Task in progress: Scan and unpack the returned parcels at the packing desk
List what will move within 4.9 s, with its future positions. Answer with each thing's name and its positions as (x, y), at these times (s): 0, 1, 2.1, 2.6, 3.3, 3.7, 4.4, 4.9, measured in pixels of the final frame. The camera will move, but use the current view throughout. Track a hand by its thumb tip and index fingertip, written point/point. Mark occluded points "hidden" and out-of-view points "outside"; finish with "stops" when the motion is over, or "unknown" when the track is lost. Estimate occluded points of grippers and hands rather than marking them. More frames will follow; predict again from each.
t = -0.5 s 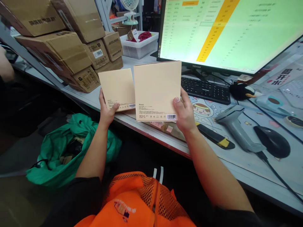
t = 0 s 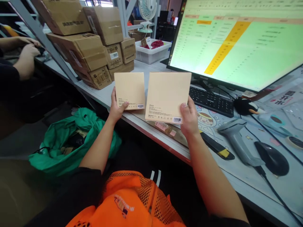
tan product box: (130, 91) (132, 103) (134, 105) (132, 103) (134, 102) (132, 104) (135, 104) (128, 101)
tan product box: (168, 96) (126, 86) (129, 84) stops
left hand: (128, 103)/(114, 86) (113, 93)/(118, 88) (118, 97)/(119, 88) (119, 97)/(120, 89) (117, 95)/(120, 91) (116, 96)/(115, 91) (134, 101)/(123, 88) (129, 99)/(116, 86)
right hand: (182, 102)/(181, 92) (141, 82)/(144, 83) (146, 85)/(145, 83) unknown

